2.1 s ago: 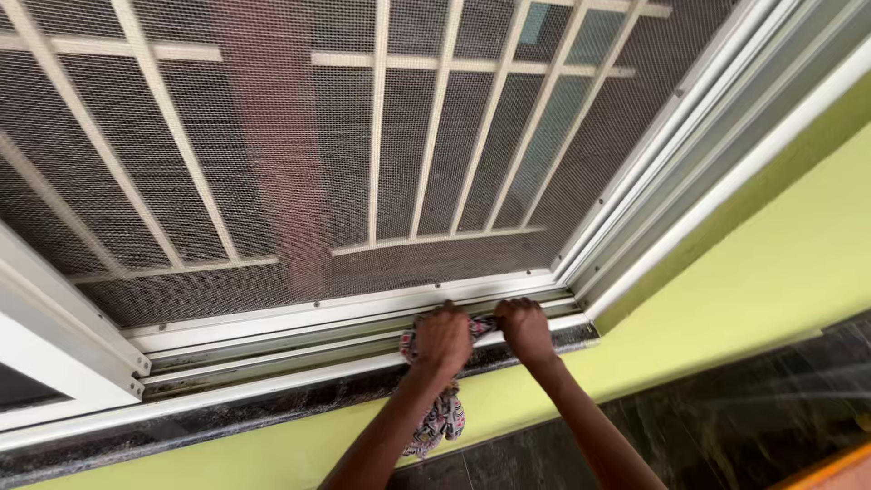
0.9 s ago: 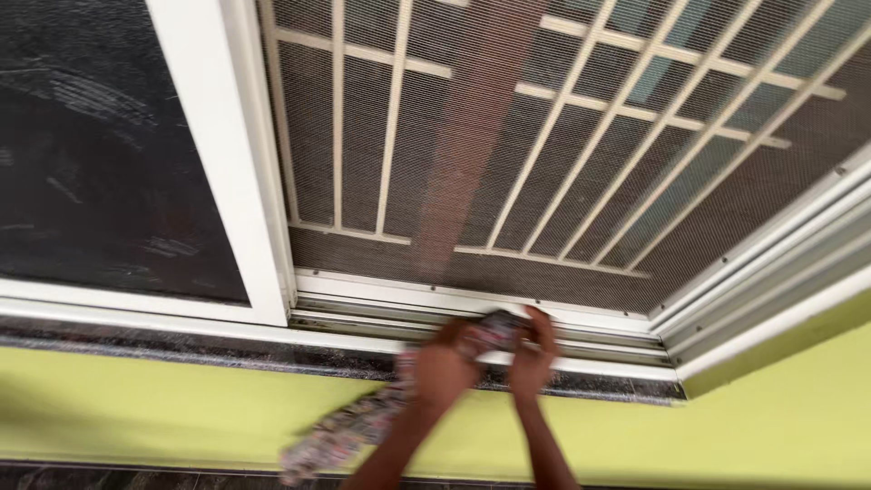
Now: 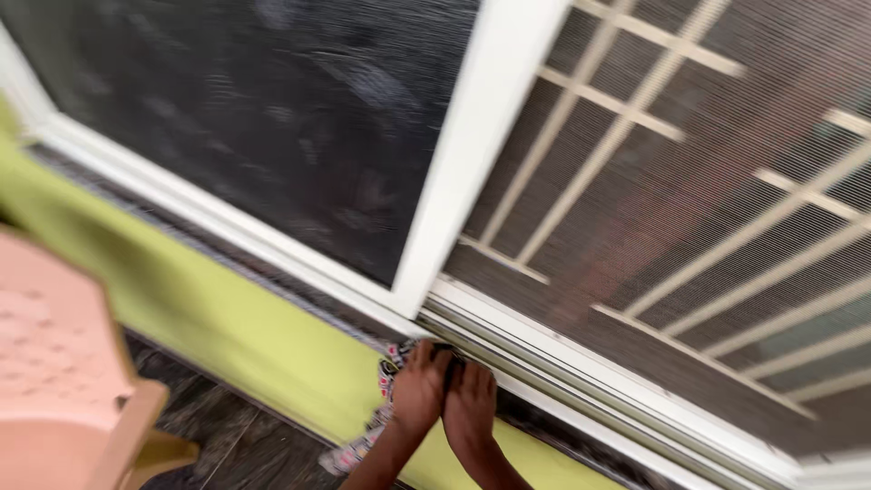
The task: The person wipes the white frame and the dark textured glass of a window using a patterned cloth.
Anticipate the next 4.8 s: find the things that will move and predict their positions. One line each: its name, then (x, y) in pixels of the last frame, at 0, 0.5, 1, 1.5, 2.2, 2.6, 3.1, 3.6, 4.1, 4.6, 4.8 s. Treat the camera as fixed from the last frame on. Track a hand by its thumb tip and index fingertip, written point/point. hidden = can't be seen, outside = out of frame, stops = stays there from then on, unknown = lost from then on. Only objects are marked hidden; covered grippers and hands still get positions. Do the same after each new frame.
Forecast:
patterned cloth: (382, 404) (283, 377) (294, 338) (147, 308) (5, 208) (1, 213) (37, 219) (110, 247) (231, 293) (325, 316) (350, 323)
left hand: (449, 369)/(447, 360) (341, 315)/(338, 307) (296, 289)/(290, 282) (176, 236)/(172, 228) (26, 164)/(20, 158) (12, 164)/(11, 159) (56, 178)/(51, 170) (139, 206)/(136, 199) (269, 268)/(265, 261) (366, 310)/(361, 305) (391, 328)/(388, 322)
right hand: (453, 384)/(460, 366) (356, 327)/(360, 319) (316, 303)/(315, 291) (204, 251)/(206, 241) (70, 189)/(72, 176) (52, 182)/(58, 177) (86, 198)/(86, 183) (172, 228)/(172, 217) (288, 285)/(292, 279) (375, 341)/(380, 326) (397, 351)/(403, 346)

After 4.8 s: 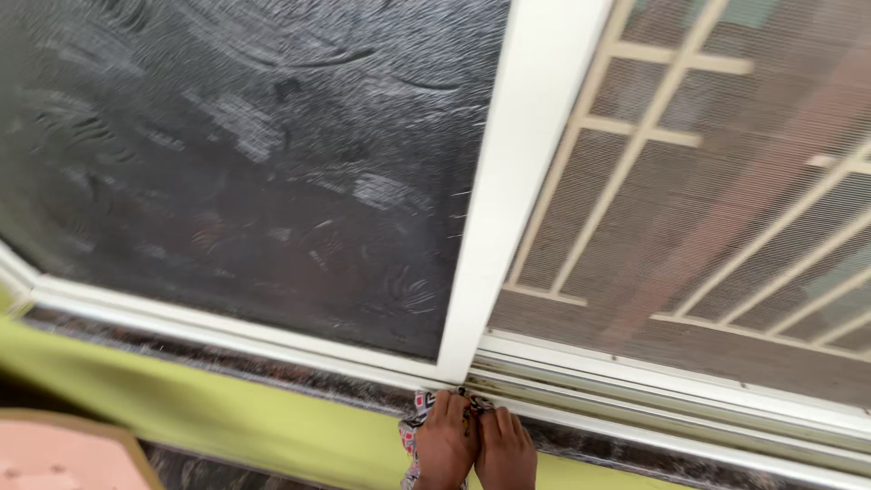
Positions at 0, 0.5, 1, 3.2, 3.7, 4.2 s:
patterned cloth: (419, 419) (475, 391) (463, 374) (739, 63) outside (603, 27)
left hand: (469, 412)/(463, 406) (453, 401)/(456, 390) (446, 368)/(448, 356) (667, 247)/(712, 188) (580, 163)/(611, 86) (521, 182)/(553, 121)
right hand: (479, 431)/(484, 423) (458, 407)/(463, 387) (469, 379)/(480, 372) outside unknown

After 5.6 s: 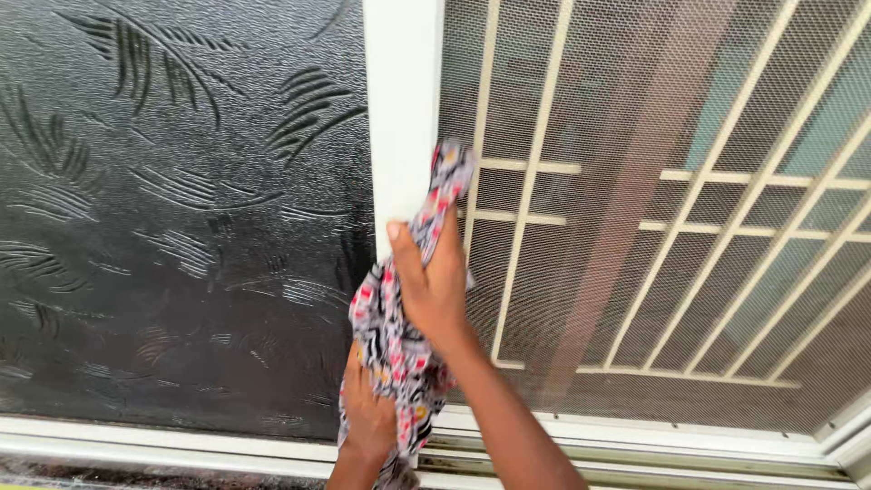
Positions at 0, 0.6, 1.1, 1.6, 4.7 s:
patterned cloth: (397, 333) (377, 419) (390, 449) (383, 404) outside
left hand: (394, 375)/(390, 348) (367, 429)/(359, 403) (371, 466)/(359, 427) (398, 424)/(395, 396) (63, 193)/outside
right hand: (397, 226)/(423, 188) (402, 382)/(412, 365) (415, 440)/(429, 416) (377, 435)/(399, 393) unknown

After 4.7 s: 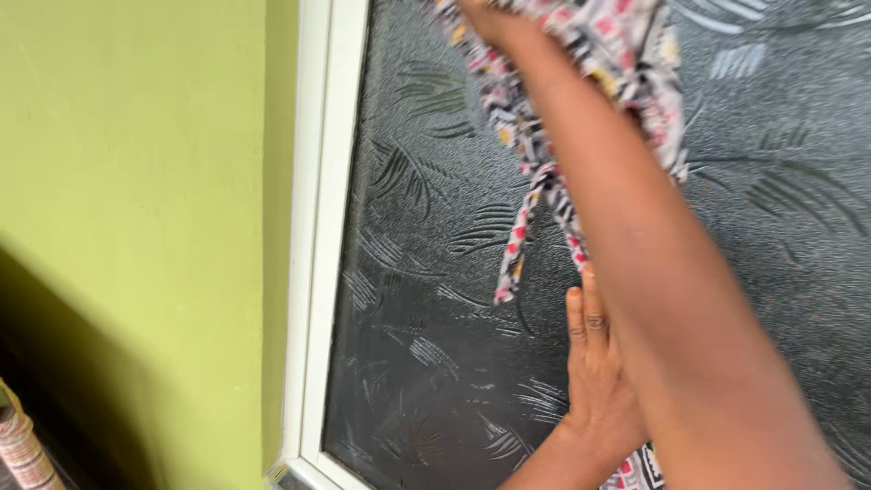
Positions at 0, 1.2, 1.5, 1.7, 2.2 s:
patterned cloth: (558, 136) (722, 225) outside outside outside
left hand: (684, 362)/(657, 289) (725, 420)/(711, 354) (849, 481)/(827, 409) (813, 478)/(797, 415) (778, 457)/(758, 406)

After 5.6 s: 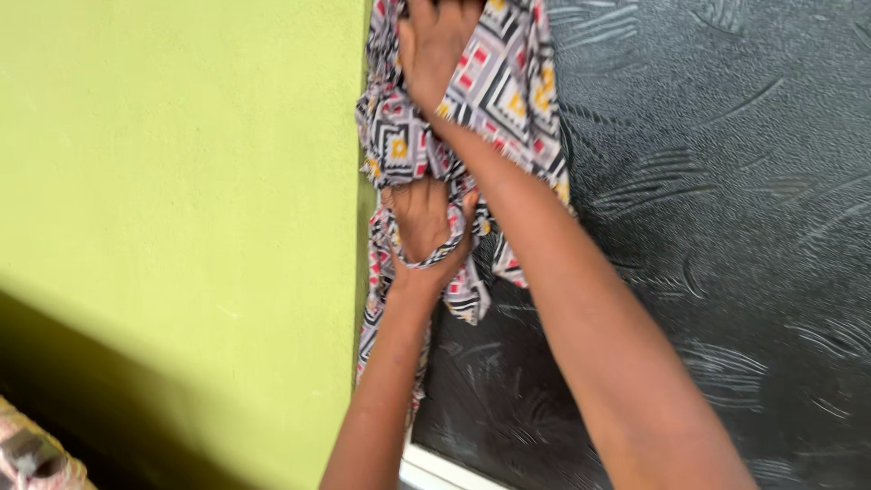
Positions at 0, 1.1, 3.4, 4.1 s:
patterned cloth: (442, 150) (424, 171) (449, 136) (370, 308)
left hand: (473, 196)/(448, 191) (441, 211)/(417, 215) (456, 192)/(438, 159) (371, 406)/(358, 374)
right hand: (404, 27)/outside (372, 84)/(374, 46) outside (330, 254)/(347, 244)

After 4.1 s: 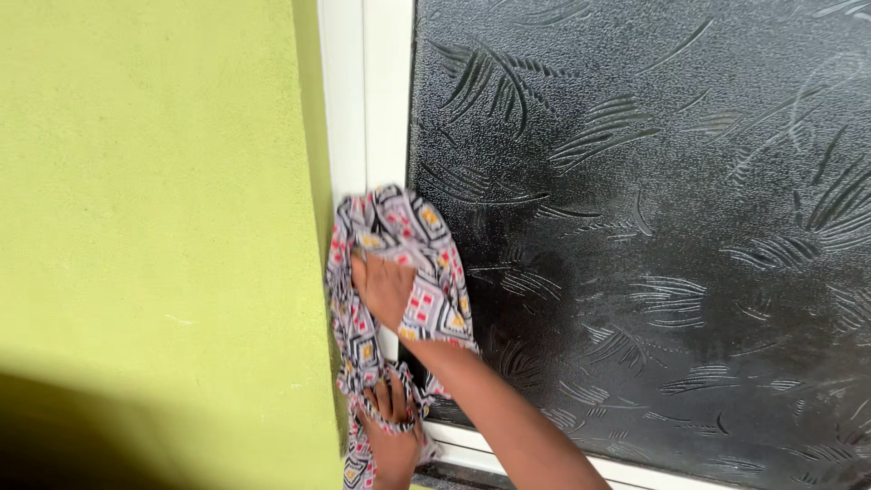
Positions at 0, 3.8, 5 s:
patterned cloth: (395, 306) outside outside
left hand: (409, 403)/(389, 375) outside outside
right hand: (354, 259)/(363, 245) outside outside

